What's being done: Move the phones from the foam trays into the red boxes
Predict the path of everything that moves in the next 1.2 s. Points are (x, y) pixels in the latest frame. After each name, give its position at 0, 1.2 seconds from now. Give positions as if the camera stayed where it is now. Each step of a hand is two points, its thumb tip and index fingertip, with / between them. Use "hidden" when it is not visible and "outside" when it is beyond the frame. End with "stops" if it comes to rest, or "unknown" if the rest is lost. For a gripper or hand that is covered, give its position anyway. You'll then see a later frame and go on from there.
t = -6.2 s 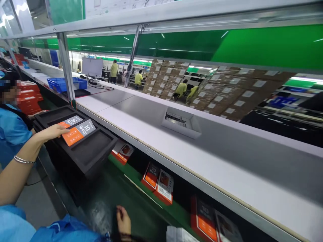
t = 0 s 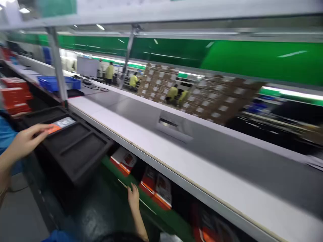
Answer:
phone with orange and grey screen film: (60, 125) (47, 119)
left hand: (44, 127)/(46, 124) (38, 117)/(34, 124)
right hand: (130, 186)/(128, 184) (71, 122)/(68, 124)

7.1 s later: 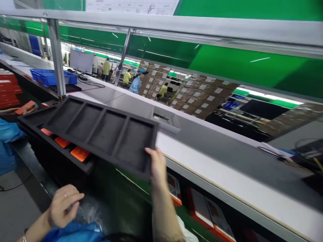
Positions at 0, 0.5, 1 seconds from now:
black foam tray: (101, 131) (158, 144) (227, 160)
phone with orange and grey screen film: (81, 153) (81, 153) (89, 138)
left hand: (76, 198)/(84, 192) (90, 153)/(84, 138) (85, 144)/(79, 132)

